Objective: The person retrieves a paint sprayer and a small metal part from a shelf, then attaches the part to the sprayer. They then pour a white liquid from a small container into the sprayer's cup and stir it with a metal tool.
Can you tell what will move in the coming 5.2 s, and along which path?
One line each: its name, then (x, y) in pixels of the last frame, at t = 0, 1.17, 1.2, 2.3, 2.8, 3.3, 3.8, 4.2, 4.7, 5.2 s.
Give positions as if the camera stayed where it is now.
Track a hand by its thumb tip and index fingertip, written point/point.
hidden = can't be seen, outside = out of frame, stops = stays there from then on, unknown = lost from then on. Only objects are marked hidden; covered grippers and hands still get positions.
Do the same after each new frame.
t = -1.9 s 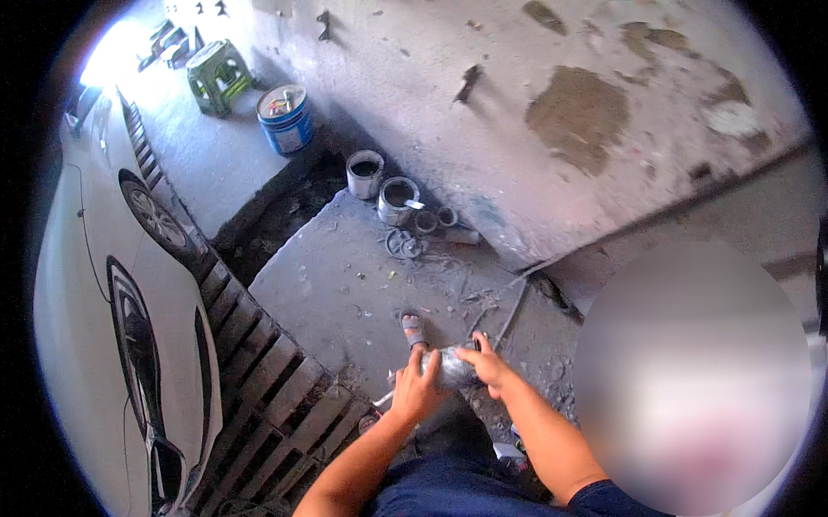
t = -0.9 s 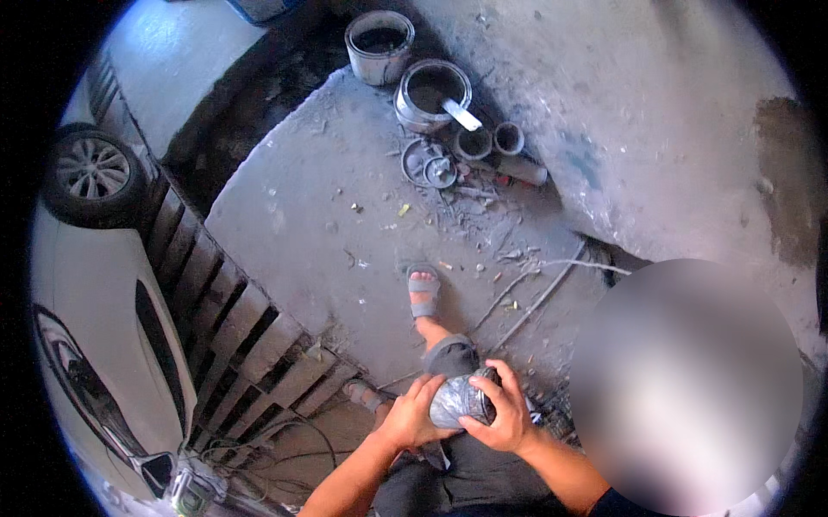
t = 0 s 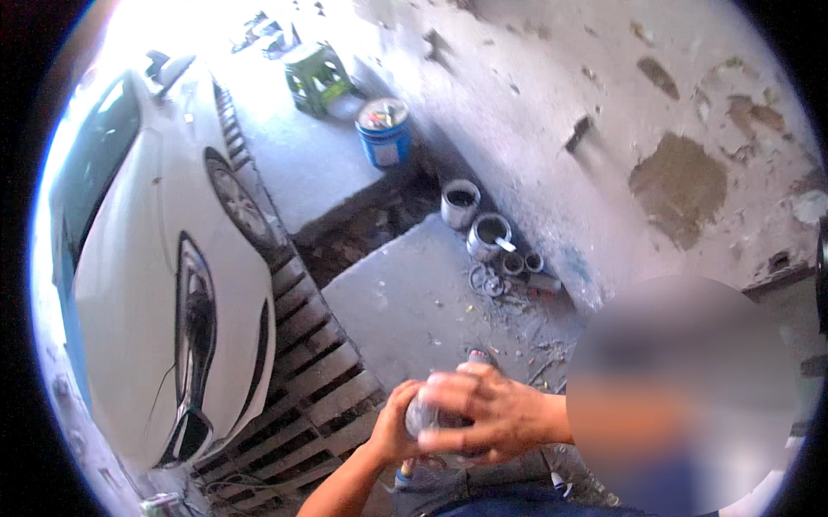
paint spray gun with cup: (422, 416) outside outside (367, 496) (310, 477) (336, 492) (351, 488) (357, 477) (345, 470) (356, 475)
round black cup lid: (455, 416) outside outside outside (393, 510) (399, 512) outside (388, 512) (385, 514) outside
small round metal air cap: hidden outside outside (365, 483) (325, 479) (336, 484) (326, 512) outside outside hidden
left hand: (438, 443)/(421, 389) outside/(291, 500) outside/(291, 499) outside/(359, 508) outside/(358, 511) (363, 515)/(360, 504) (369, 510)/(365, 508) (366, 510)/(363, 509) (360, 509)/(357, 511) (356, 515)/(351, 514)
right hand: (467, 457)/(426, 442) (442, 512)/(378, 496) (442, 509)/(378, 500) outside/(376, 511) (398, 502)/(387, 493) outside outside outside outside unknown

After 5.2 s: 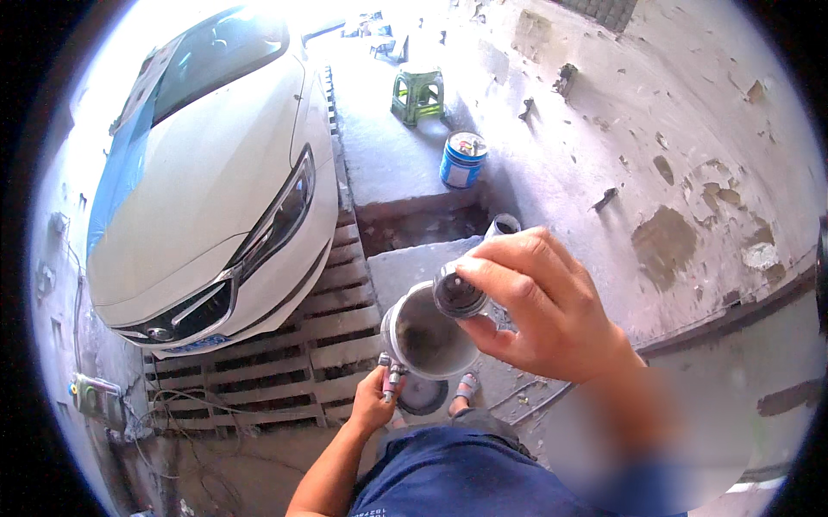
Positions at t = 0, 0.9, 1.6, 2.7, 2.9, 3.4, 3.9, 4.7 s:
paint spray gun with cup: (424, 336) (384, 279) (426, 241) (377, 292) (376, 295) (372, 298) (391, 285) (408, 282)
round black cup lid: (422, 393) (425, 375) (445, 350) (420, 380) (418, 382) (416, 384) (425, 376) (431, 377)
small round metal air cap: (459, 290) (494, 256) (475, 263) (605, 195) (609, 188) (578, 200) (474, 291) hidden
left hand: (403, 379)/(394, 382) (406, 349)/(409, 340) (431, 325)/(429, 321) (399, 361)/(400, 335) (398, 363)/(399, 336) (394, 366)/(395, 338) (406, 354)/(408, 337) (416, 350)/(413, 350)
right hand: (476, 310)/(472, 267) (497, 274)/(501, 250) (478, 281)/(480, 262) (591, 218)/(632, 178) (595, 213)/(638, 171) (568, 224)/(594, 178) (476, 308)/(478, 282) (466, 308)/(463, 290)

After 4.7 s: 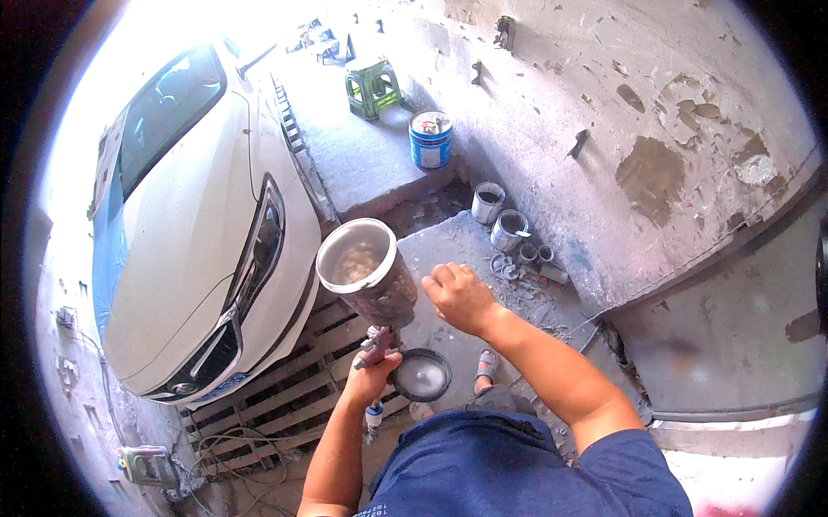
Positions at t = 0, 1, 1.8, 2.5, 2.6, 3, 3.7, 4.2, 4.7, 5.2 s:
paint spray gun with cup: (375, 287) (364, 291) (333, 317) (325, 320) (325, 318) (291, 302) (268, 293) (277, 294) stops
round black cup lid: (420, 375) (417, 375) (402, 387) (400, 391) (400, 391) (374, 408) (361, 422) (368, 421) stops
small round metal air cap: hidden (434, 278) (452, 191) (466, 203) (467, 206) (422, 290) (372, 337) stops
left hand: (398, 352)/(398, 352) (392, 356)/(389, 353) (375, 374)/(372, 349) (371, 372)/(371, 371) (369, 373)/(367, 364) (352, 380)/(355, 373) (344, 385)/(354, 360) (349, 389)/(358, 368) (352, 391)/(362, 366) (349, 389)/(356, 370)
right hand: (439, 299)/(430, 282) (438, 293)/(434, 263) (453, 221)/(478, 157) (468, 231)/(493, 170) (473, 231)/(489, 173) (431, 308)/(419, 273) (381, 357)/(364, 322) (374, 339)/(371, 311) (373, 344)/(378, 326) (378, 345)/(370, 311)

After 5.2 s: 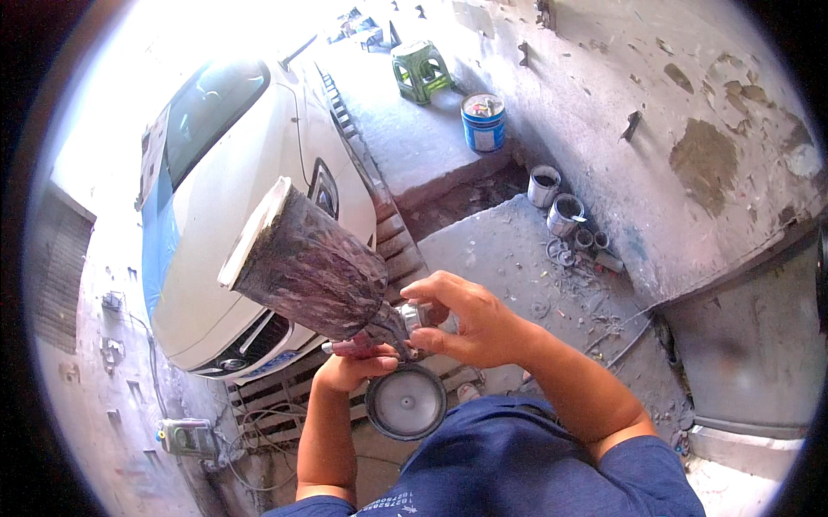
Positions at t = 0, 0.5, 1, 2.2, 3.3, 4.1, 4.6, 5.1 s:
paint spray gun with cup: (321, 277) (324, 276) (323, 275) (245, 285) (255, 301) (258, 289) (237, 297) (251, 283)
round black cup lid: (406, 402) (409, 401) (406, 401) (347, 431) (374, 410) (365, 411) (353, 420) (385, 404)
small round metal air cap: (414, 318) (418, 318) (417, 318) (336, 361) (349, 335) (349, 325) (331, 334) (344, 316)
left hand: (390, 369)/(399, 351) (396, 363)/(403, 338) (394, 364)/(402, 339) (344, 398)/(361, 362) (360, 364)/(359, 342) (355, 366)/(357, 344) (344, 377)/(344, 342) (367, 356)/(366, 342)
right hand: (415, 325)/(411, 291) (419, 333)/(419, 301) (404, 341)/(409, 298) (358, 356)/(371, 374) (332, 353)/(339, 314) (361, 348)/(367, 309) (331, 355)/(339, 303) (344, 300)/(355, 303)

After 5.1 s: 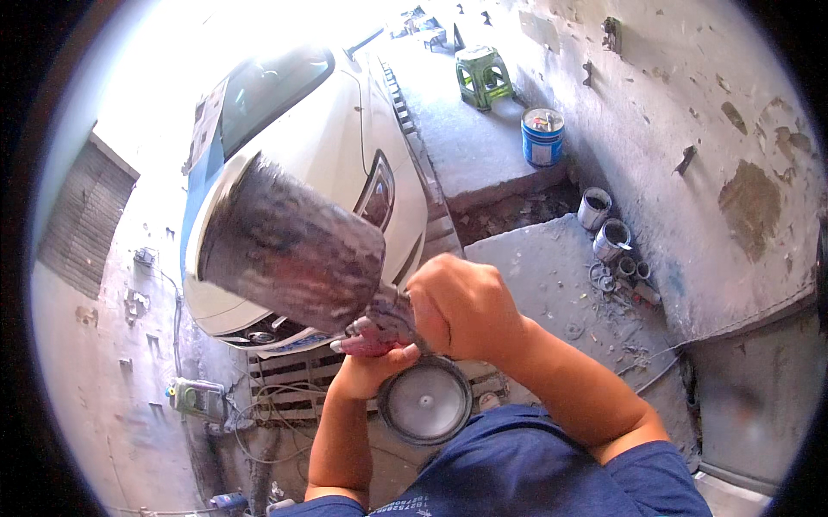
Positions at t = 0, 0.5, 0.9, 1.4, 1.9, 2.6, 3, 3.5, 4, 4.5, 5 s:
paint spray gun with cup: (310, 261) (323, 264) (316, 261) (337, 258) (354, 271) (255, 273) (233, 280) (227, 294) (251, 291) (240, 290) (237, 286)
round black cup lid: (426, 399) (430, 384) (419, 392) (438, 387) (443, 383) (353, 440) (336, 453) (332, 452) (355, 435) (339, 439) (333, 440)
small round metal air cap: (412, 308) (424, 294) (418, 297) (431, 302) (443, 306) (342, 360) (323, 376) (311, 377) (333, 349) (318, 363) (306, 359)
left hand: (417, 350)/(417, 336) (418, 332)/(419, 333) (408, 344)/(416, 333) (422, 344)/(421, 340) (425, 338)/(426, 344) (374, 384)/(382, 352) (369, 396)/(366, 357) (380, 401)/(366, 360) (362, 382)/(365, 347) (345, 394)/(356, 369) (348, 393)/(353, 372)
right hand: (416, 292)/(425, 296) (424, 264)/(430, 275) (426, 285)/(433, 281) (429, 276)/(434, 278) (430, 280)/(438, 288) (352, 403)/(359, 340) (340, 411)/(337, 347) (348, 383)/(350, 365) (340, 340)/(384, 346) (340, 377)/(341, 347) (325, 378)/(352, 353)

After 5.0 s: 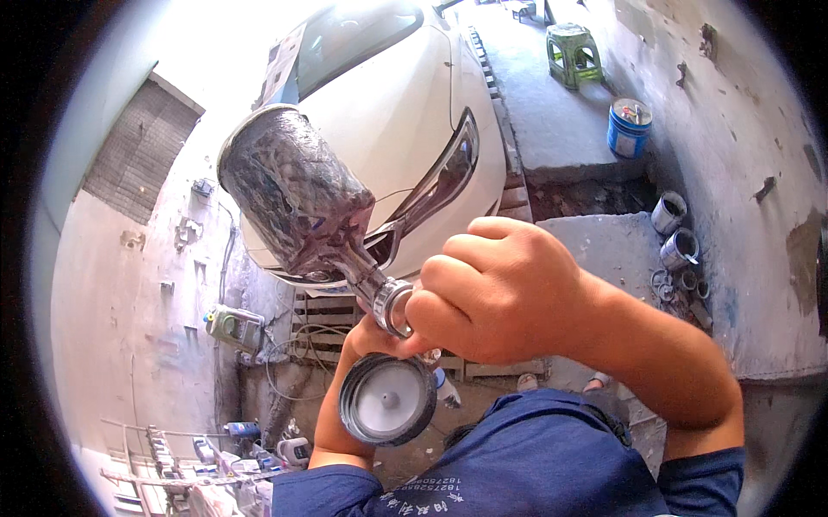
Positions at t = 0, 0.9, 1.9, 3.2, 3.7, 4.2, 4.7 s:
paint spray gun with cup: (313, 215) (262, 249) (244, 279) (244, 255) (271, 267) (433, 264) (554, 264)
round black cup lid: (388, 399) (338, 426) (326, 437) (323, 410) (383, 398) (496, 335) (572, 346)
small round metal air cap: (395, 308) (306, 375) (285, 393) (293, 347) (326, 317) hidden hidden
left hand: (417, 350)/(427, 329) (382, 378)/(378, 361) (362, 387)/(355, 376) (327, 352)/(346, 332) (381, 336)/(390, 305) (474, 305)/(477, 304) (558, 320)/(560, 314)
right hand: (412, 333)/(454, 309) (316, 409)/(306, 372) (300, 417)/(287, 384) (329, 387)/(296, 311) (319, 331)/(334, 289) (468, 242)/(482, 250) (574, 260)/(574, 270)

